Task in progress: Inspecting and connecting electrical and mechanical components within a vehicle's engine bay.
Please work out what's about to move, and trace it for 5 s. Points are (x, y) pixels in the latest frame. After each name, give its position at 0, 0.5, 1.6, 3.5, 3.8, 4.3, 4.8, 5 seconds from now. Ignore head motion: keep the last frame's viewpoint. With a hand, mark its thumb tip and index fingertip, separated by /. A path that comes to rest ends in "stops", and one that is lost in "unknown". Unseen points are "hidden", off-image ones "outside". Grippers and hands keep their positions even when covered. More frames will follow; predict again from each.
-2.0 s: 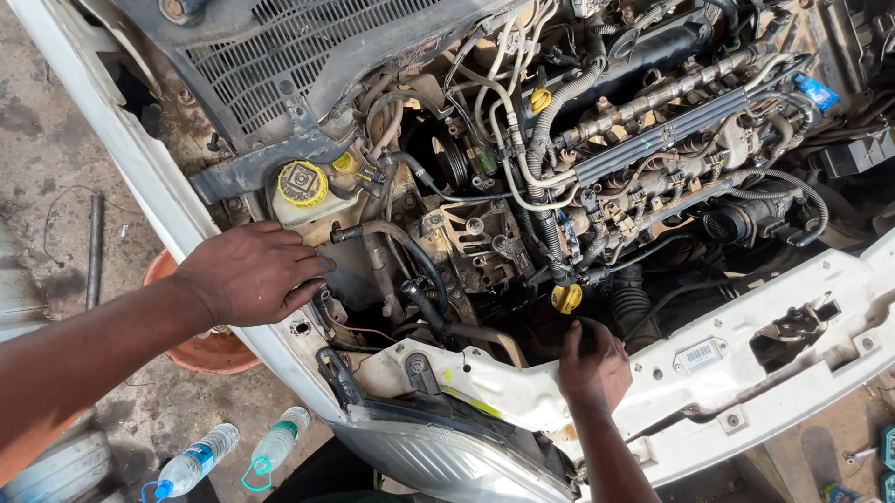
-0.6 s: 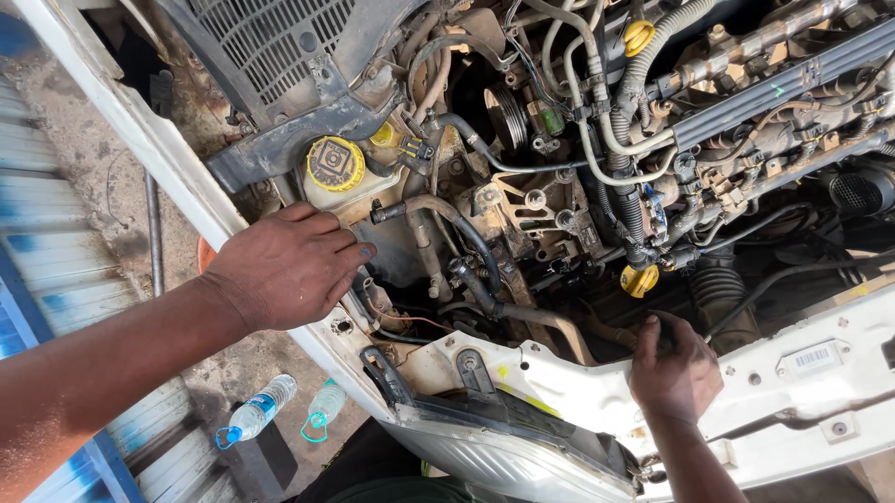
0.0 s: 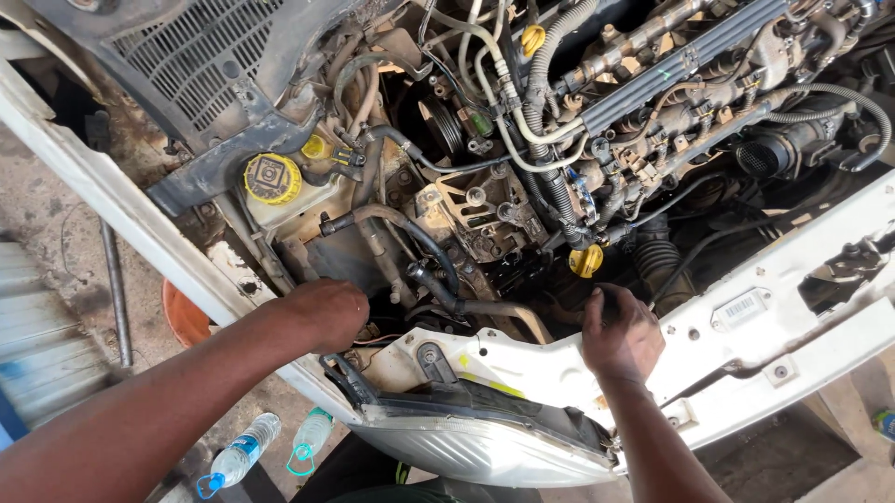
left hand: (338, 325)/(341, 327) (350, 337)/(361, 340) (370, 307)/(374, 314) (303, 255)/(306, 231) (308, 247)/(312, 215) (296, 256)/(294, 226) stops
right hand: (597, 293)/(603, 291) (600, 292)/(605, 289) (599, 290)/(605, 286) (614, 243)/(629, 227) (649, 226)/(678, 220) (628, 255)/(661, 204) (613, 269)/(633, 262) (619, 263)/(640, 266)

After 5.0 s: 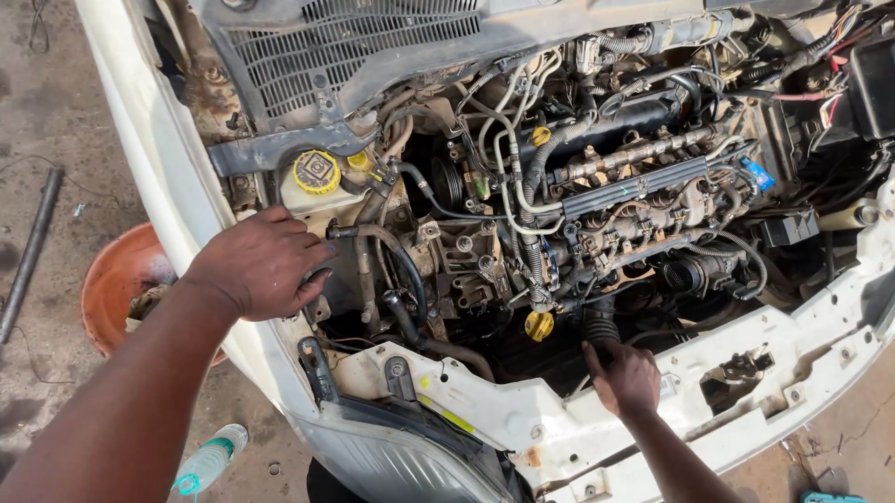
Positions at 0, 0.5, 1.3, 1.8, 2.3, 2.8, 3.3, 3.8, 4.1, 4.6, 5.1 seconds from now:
left hand: (323, 282)/(327, 256) (322, 280)/(326, 252) (321, 283)/(326, 254) (318, 284)/(324, 256) (325, 284)/(322, 259) (446, 272)/(443, 239) (436, 242)/(430, 240) (455, 242)/(448, 219) (483, 255)/(477, 198) (474, 246)/(463, 227) (466, 240)/(472, 225)
right hand: (585, 346)/(600, 352) (585, 352)/(602, 355) (584, 349)/(600, 349) (502, 209)/(539, 178) (500, 294)/(516, 246) (535, 355)/(543, 356) (545, 350)/(554, 346) (548, 350)/(557, 346) (550, 353)/(559, 349) (556, 358)/(563, 355) (553, 358)/(557, 356)

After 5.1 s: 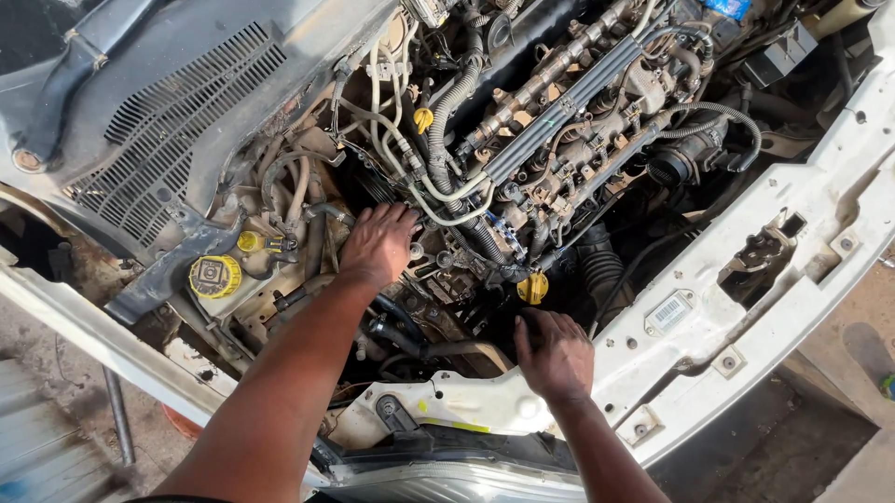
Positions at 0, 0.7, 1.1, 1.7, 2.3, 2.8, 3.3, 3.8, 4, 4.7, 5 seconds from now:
left hand: (405, 231)/(409, 212) (393, 238)/(392, 206) (363, 221)/(370, 212) (372, 250)/(369, 250) (398, 268)/(393, 250) (384, 298)/(391, 257) (394, 258)/(395, 217) (398, 331)/(395, 287) (383, 378)/(384, 328) (351, 403)/(344, 368) (300, 380)/(300, 351)
right hand: (520, 319)/(528, 314) (525, 322)/(535, 315) (527, 320)/(537, 312) (523, 319)/(534, 312) (522, 313)/(532, 306) (520, 313)/(532, 303) (518, 309)/(528, 306) (514, 307)/(523, 302) (511, 303)/(522, 297) (438, 465)/(441, 457) outside

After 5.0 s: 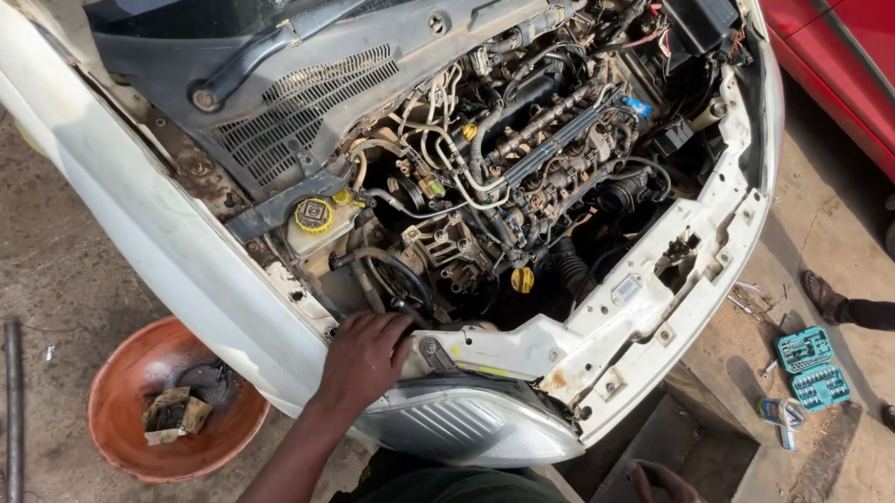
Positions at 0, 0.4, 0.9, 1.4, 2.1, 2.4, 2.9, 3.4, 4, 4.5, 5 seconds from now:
gray corrugated wiring harness: (482, 200) (482, 200) (482, 200) (482, 200) (482, 200) (482, 200) (482, 200) (482, 200) (482, 200) (491, 183) (496, 179)
left hand: (410, 339)/(406, 317) (392, 324)/(387, 307) (351, 367)/(347, 343) (327, 391)/(331, 363) (388, 286)/(379, 249) (482, 185)/(464, 158) (447, 200)/(456, 189) (481, 207)/(469, 192) (519, 192)/(508, 189) stops
right hand: (635, 464)/(637, 463) (617, 334)/(622, 319) (599, 306)/(610, 311) (594, 310)/(605, 314) (556, 145)/(561, 129) (533, 135)/(538, 120) (530, 167)/(535, 126) (533, 161)/(533, 122) (554, 150)/(549, 143) (528, 184)/(530, 185) (529, 187)/(533, 186)

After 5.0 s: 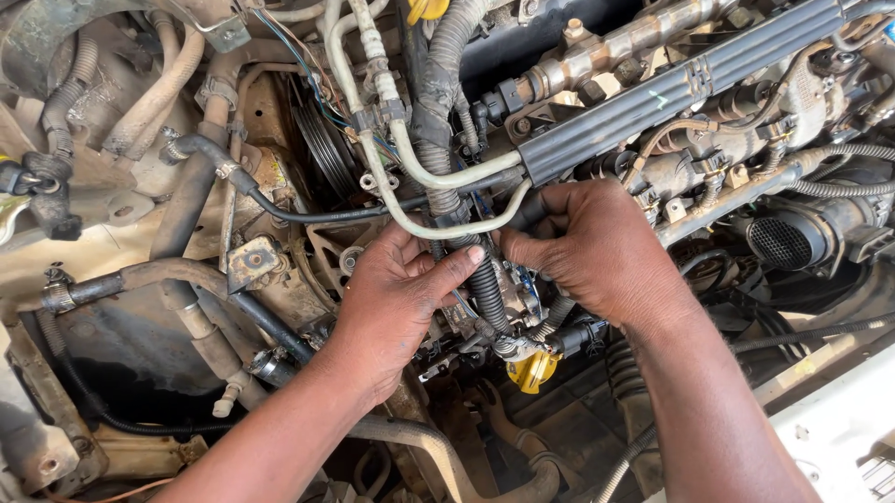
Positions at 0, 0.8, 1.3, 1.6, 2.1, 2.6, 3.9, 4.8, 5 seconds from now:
gray corrugated wiring harness: (445, 203) (426, 210) (430, 218) (429, 212) (409, 213) (408, 210) (459, 223) (447, 239) (442, 246)
thin black rubber hose: (308, 218) (308, 218) (308, 218) (371, 239) (377, 298) (400, 367) (474, 418) (487, 456) (471, 444)
left hand: (474, 255)/(464, 236) (464, 260)/(446, 218) (425, 251)/(436, 256) (368, 280)/(363, 283) (370, 324)/(395, 294) (388, 395)/(399, 360) (481, 379)/(499, 373) (468, 436)/(479, 404) (473, 433)/(480, 404)
right hand: (501, 246)/(518, 238) (497, 230)/(498, 235) (487, 301)/(481, 285) (435, 307)/(472, 258) (430, 335)/(397, 297) (425, 324)/(396, 298) (495, 455)/(537, 366) (491, 372)/(503, 375) (480, 371)/(484, 345)

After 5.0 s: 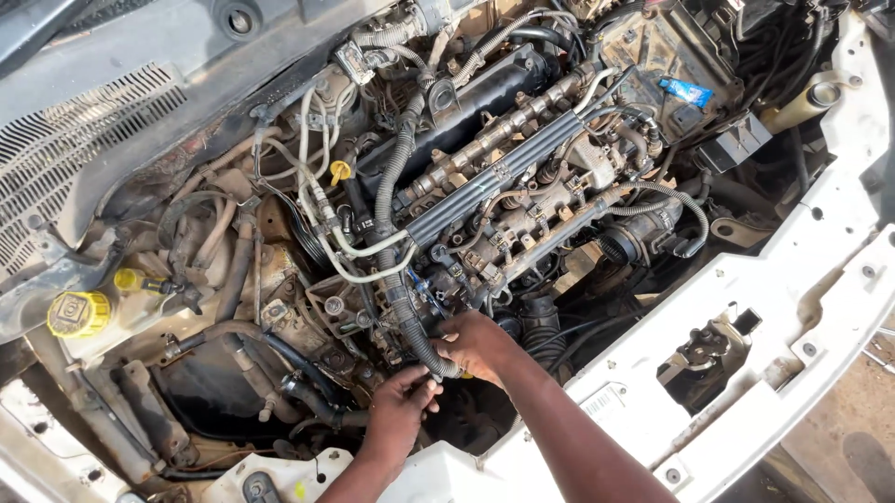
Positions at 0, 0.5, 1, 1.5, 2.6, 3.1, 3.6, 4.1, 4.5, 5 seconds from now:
thin black rubber hose: (424, 376) (421, 332) (433, 328) (427, 325) (430, 336) (388, 359) (379, 347) (341, 317) (336, 310) (328, 312)
left hand: (435, 388)/(440, 372) (432, 350)/(428, 362) (427, 351)/(410, 348) (426, 349)/(421, 346) (425, 355)/(427, 348) (421, 348)/(425, 337) (425, 379)/(414, 338) (346, 359)/(342, 348) (393, 309)/(377, 290) (379, 309)/(379, 300)
right hand: (431, 342)/(435, 328) (433, 345)/(435, 337) (431, 328)/(441, 320) (429, 331)/(439, 320) (441, 362)/(443, 356) (419, 381)/(415, 351) (423, 385)/(423, 364) (451, 284)/(457, 279) (458, 215)/(464, 203) (469, 206)/(475, 199)

